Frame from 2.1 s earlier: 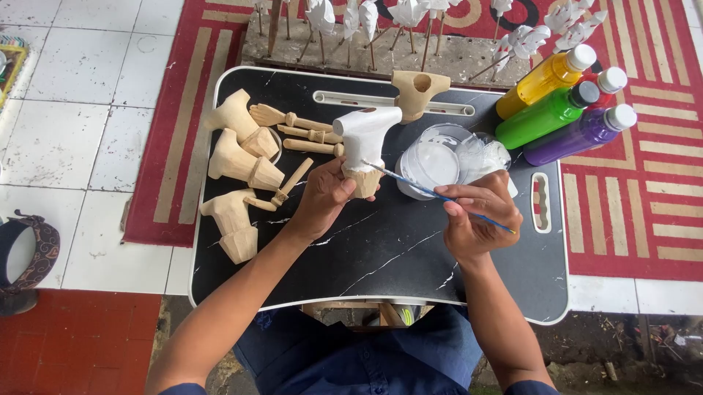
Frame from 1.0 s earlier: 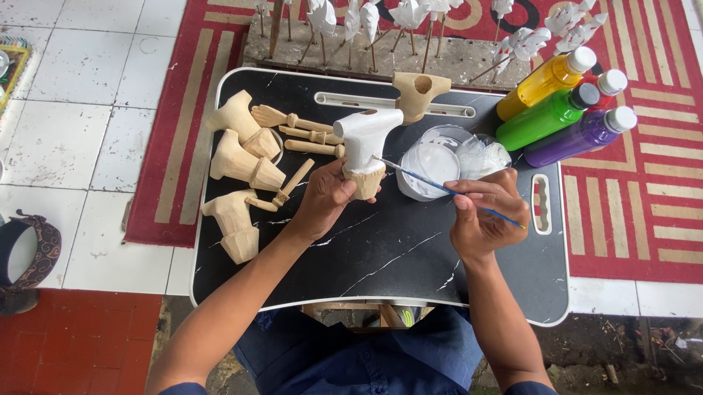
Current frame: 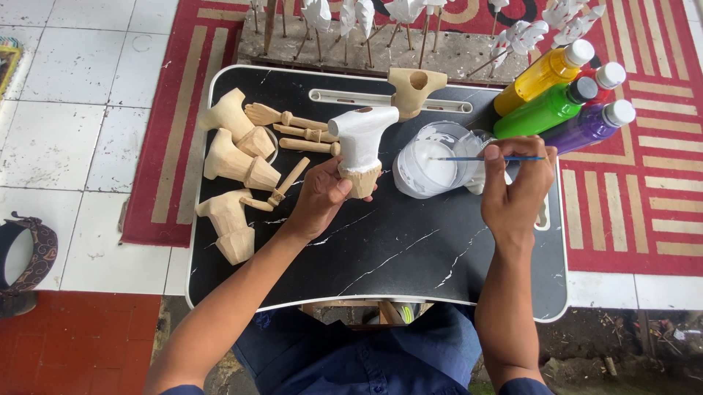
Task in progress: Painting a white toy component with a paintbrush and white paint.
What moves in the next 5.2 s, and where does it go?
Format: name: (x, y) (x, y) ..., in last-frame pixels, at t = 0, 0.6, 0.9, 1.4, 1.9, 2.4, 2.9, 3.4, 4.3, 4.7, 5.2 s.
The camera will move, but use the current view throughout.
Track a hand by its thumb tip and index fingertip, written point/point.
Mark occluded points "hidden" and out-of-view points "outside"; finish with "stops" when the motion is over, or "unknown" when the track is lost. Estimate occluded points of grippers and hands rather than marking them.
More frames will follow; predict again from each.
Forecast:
thin blue paintbrush: (488, 159) (462, 189) (442, 190) (452, 187) (506, 168) (516, 169) (440, 197) (457, 197) (451, 198) (446, 195) (451, 189)
left hand: (354, 182)/(369, 163) (356, 184)/(369, 165) (357, 185)/(369, 167) (356, 185)/(370, 167) (356, 187)/(373, 169) (356, 184)/(370, 166) (356, 183)/(369, 166) (357, 184)/(367, 164) (368, 190)/(365, 155) stops
right hand: (496, 144)/(500, 154) (472, 195)/(493, 196) (449, 193)/(464, 200) (461, 188)/(474, 194) (524, 155)/(519, 157) (541, 169)/(539, 165) (440, 209)/(459, 204) (462, 207)/(476, 203) (463, 203)/(470, 202) (454, 202)/(465, 202) (461, 197)/(469, 199)

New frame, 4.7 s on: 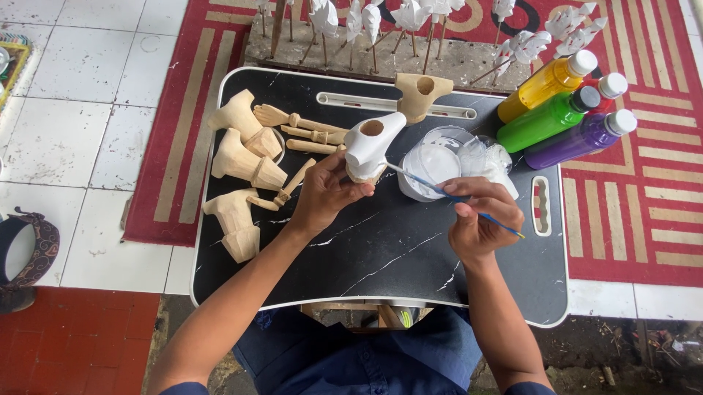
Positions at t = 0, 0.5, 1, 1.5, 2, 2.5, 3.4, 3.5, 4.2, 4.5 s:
thin blue paintbrush: (451, 197) (457, 192) (459, 186) (455, 189) (435, 191) (444, 194) (432, 193) (440, 191) (453, 182) (429, 196)
left hand: (375, 189)/(368, 154) (375, 189)/(371, 153) (374, 182)/(361, 151) (370, 176)/(358, 155) stops
right hand: (459, 205)/(470, 205) (466, 200)/(474, 202) (470, 193)/(477, 197) (478, 206)/(470, 200) (448, 205)/(450, 201) (462, 215)/(463, 206) (445, 209)/(445, 204) (452, 207)/(451, 200) (466, 203)/(466, 197) (446, 217)/(444, 210)

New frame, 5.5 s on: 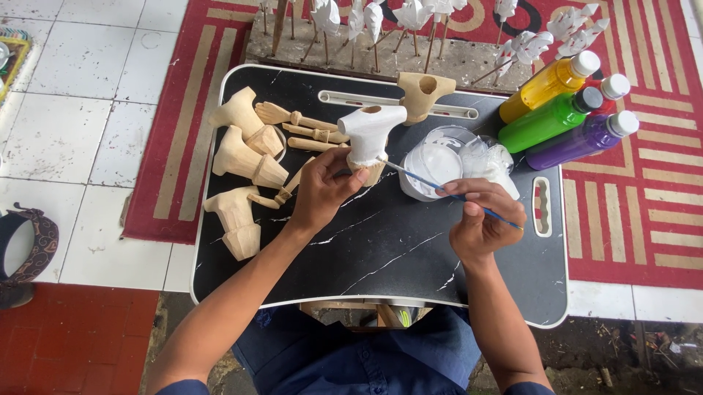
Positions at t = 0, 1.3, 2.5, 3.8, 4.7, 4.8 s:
thin blue paintbrush: (450, 192) (460, 188) (460, 189) (439, 194) (463, 176) (465, 175)
right hand: (472, 203)/(470, 198) (478, 196)/(481, 191) (476, 199)/(477, 196) (449, 204)/(454, 201) (477, 186)/(478, 185) (480, 189)/(480, 184)

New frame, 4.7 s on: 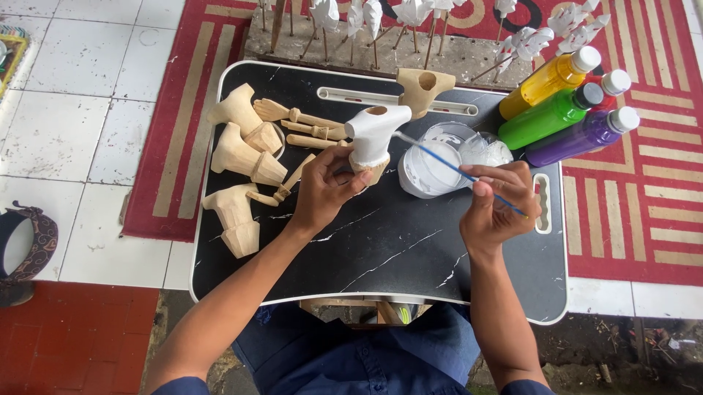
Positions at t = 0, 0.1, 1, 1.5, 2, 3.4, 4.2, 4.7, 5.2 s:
thin blue paintbrush: (462, 173) (464, 173) (445, 186) (440, 185) (449, 184) (441, 183) (448, 172) (445, 177) (450, 179)
right hand: (476, 184)/(478, 183) (480, 186)/(480, 181) (450, 192)/(455, 191) (449, 188)/(454, 191) (459, 187)/(462, 190) (446, 187)/(456, 190) (449, 171)/(466, 181) (453, 175)/(465, 183) (457, 175)/(470, 185)

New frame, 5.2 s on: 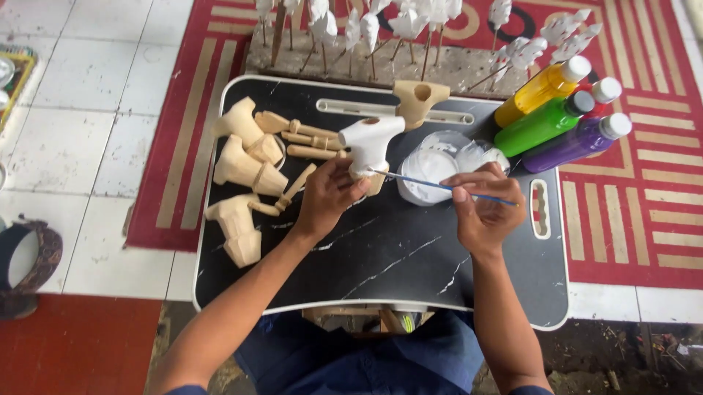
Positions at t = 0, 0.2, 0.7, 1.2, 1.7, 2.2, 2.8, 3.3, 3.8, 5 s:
thin blue paintbrush: (446, 187) (452, 182) (441, 185) (436, 187) (442, 187) (433, 193) (445, 182) (448, 181) (443, 185) (457, 176)
right hand: (452, 182)/(466, 192) (457, 175)/(468, 187) (446, 182)/(458, 192) (442, 185)/(452, 194) (448, 188)/(458, 198) (437, 196)/(446, 204) (453, 181)/(461, 189) (458, 179)/(465, 186) (452, 183)/(463, 191) (465, 180)/(482, 189)

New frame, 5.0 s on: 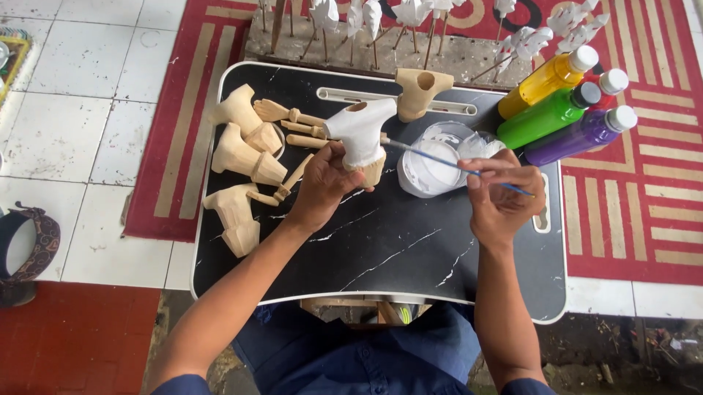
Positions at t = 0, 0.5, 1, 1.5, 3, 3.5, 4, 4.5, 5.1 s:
thin blue paintbrush: (459, 168) (458, 169) (457, 172) (457, 170) (461, 166) (462, 165) (454, 168) (447, 178) (431, 193)
right hand: (467, 172)/(484, 182) (463, 171)/(476, 185) (458, 173)/(473, 186) (460, 172)/(475, 184) (471, 168)/(484, 180) (472, 167)/(485, 179) (461, 171)/(472, 181) (448, 179)/(460, 189) (433, 195)/(443, 203)

